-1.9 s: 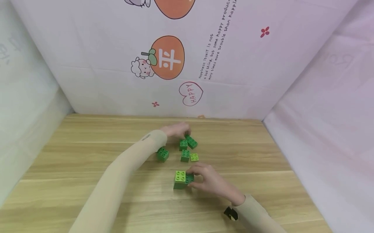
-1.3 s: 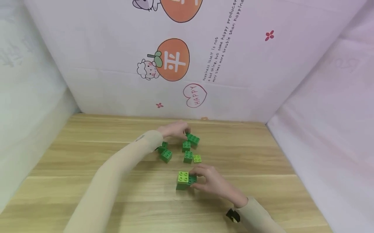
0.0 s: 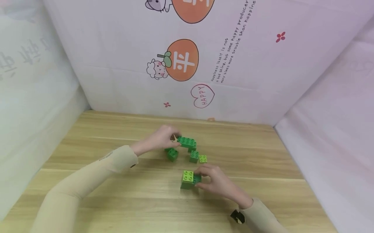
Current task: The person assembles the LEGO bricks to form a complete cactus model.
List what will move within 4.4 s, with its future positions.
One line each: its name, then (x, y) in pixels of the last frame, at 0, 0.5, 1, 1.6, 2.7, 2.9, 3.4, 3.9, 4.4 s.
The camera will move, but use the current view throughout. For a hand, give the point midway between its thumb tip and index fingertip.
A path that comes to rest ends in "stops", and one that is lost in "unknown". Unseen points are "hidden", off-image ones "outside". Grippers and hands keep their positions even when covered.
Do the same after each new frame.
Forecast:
long green 2x4 brick: (187, 142) (187, 149) (182, 158) (181, 167) (181, 170) stops
left hand: (185, 142) (185, 150) (180, 159) (180, 167) (182, 170) (183, 171) stops

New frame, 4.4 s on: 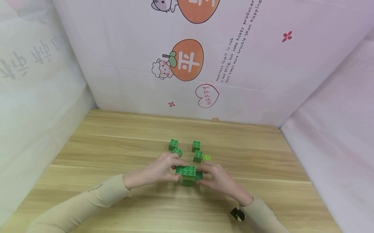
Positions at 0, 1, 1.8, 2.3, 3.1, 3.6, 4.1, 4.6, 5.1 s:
left hand: (188, 172) (188, 172) (188, 172) (181, 169) (173, 156) (179, 156) (180, 157) (178, 155) (176, 153)

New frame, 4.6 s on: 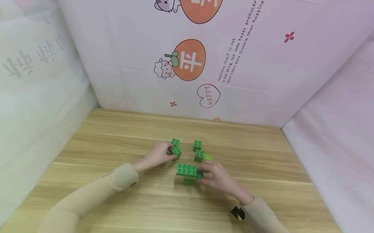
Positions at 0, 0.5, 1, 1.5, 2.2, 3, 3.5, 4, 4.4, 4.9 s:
green 2x2 brick: (176, 151) (174, 150) (173, 151) (175, 152) (176, 160) (178, 164) stops
left hand: (179, 154) (177, 153) (175, 151) (176, 152) (178, 161) (179, 164) stops

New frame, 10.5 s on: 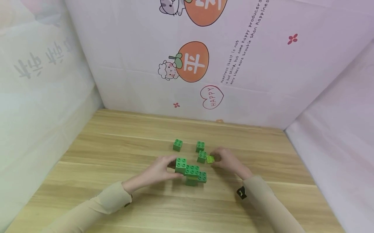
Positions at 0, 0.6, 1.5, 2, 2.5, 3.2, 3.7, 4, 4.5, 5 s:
lime green 2x2 plate: (210, 159) (211, 160) (213, 166) (212, 169) (209, 173) stops
left hand: (188, 170) (188, 171) (188, 171) (189, 171) (189, 172) (190, 174) (193, 176) stops
right hand: (214, 161) (215, 162) (218, 167) (216, 170) (214, 173) (212, 175) stops

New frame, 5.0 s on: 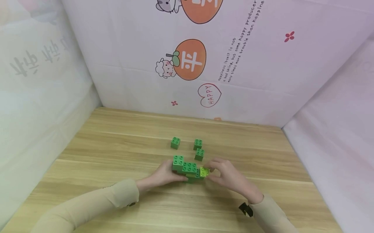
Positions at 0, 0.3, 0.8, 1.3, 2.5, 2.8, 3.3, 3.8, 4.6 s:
right hand: (208, 173) (208, 173) (208, 174) (208, 175) (208, 173) (209, 165) (209, 155) (208, 153) (206, 154)

